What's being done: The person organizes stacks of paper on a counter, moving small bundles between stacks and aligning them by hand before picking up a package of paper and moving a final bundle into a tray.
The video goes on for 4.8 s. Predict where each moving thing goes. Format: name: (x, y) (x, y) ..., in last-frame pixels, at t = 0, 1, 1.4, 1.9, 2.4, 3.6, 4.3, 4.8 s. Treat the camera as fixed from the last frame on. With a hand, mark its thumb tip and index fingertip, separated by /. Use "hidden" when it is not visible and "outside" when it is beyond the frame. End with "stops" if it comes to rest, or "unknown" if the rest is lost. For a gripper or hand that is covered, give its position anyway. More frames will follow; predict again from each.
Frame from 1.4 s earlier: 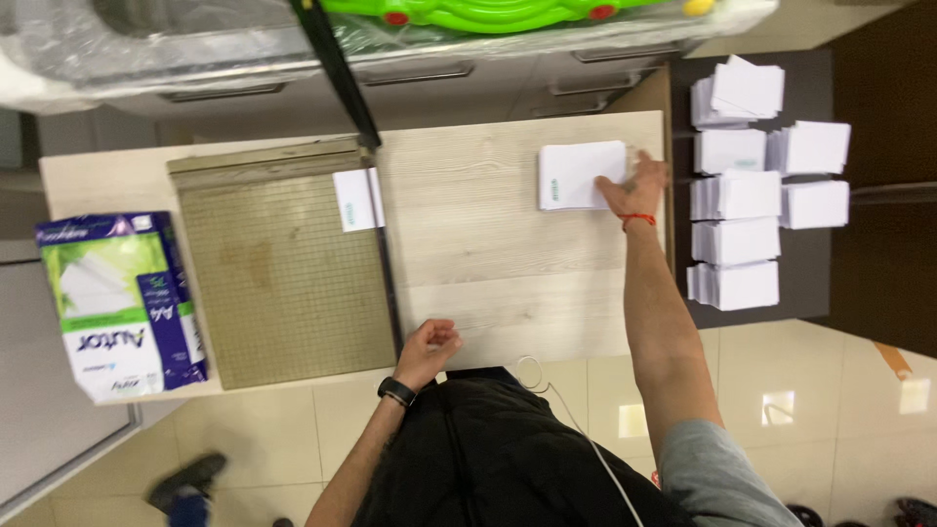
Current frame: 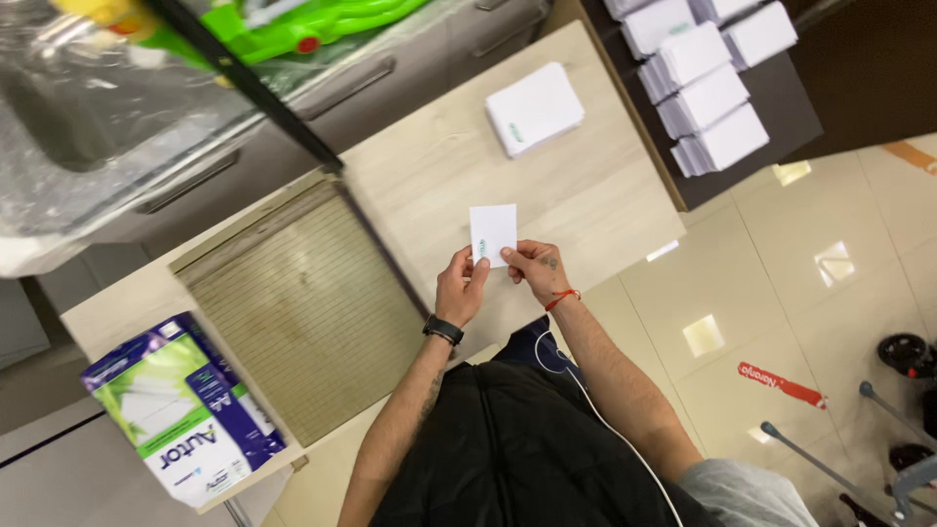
small white card with green logo: (493, 234) (671, 36) (664, 17) (653, 20) (653, 20) (653, 20) (653, 20) hidden
left hand: (486, 259)/(474, 246) (577, 234)/(559, 228) (570, 244)/(551, 240) (579, 245)/(562, 238) (556, 284)/(538, 271) (427, 446)/(428, 428) (289, 473)/(288, 464) (256, 466)/(257, 463)
right hand: (500, 249)/(500, 251) (694, 35)/(694, 40) (686, 8)/(682, 21) (680, 128)/(678, 139) (565, 259)/(560, 262) (461, 405)/(468, 423) (369, 482)/(371, 480) (287, 492)/(288, 464)

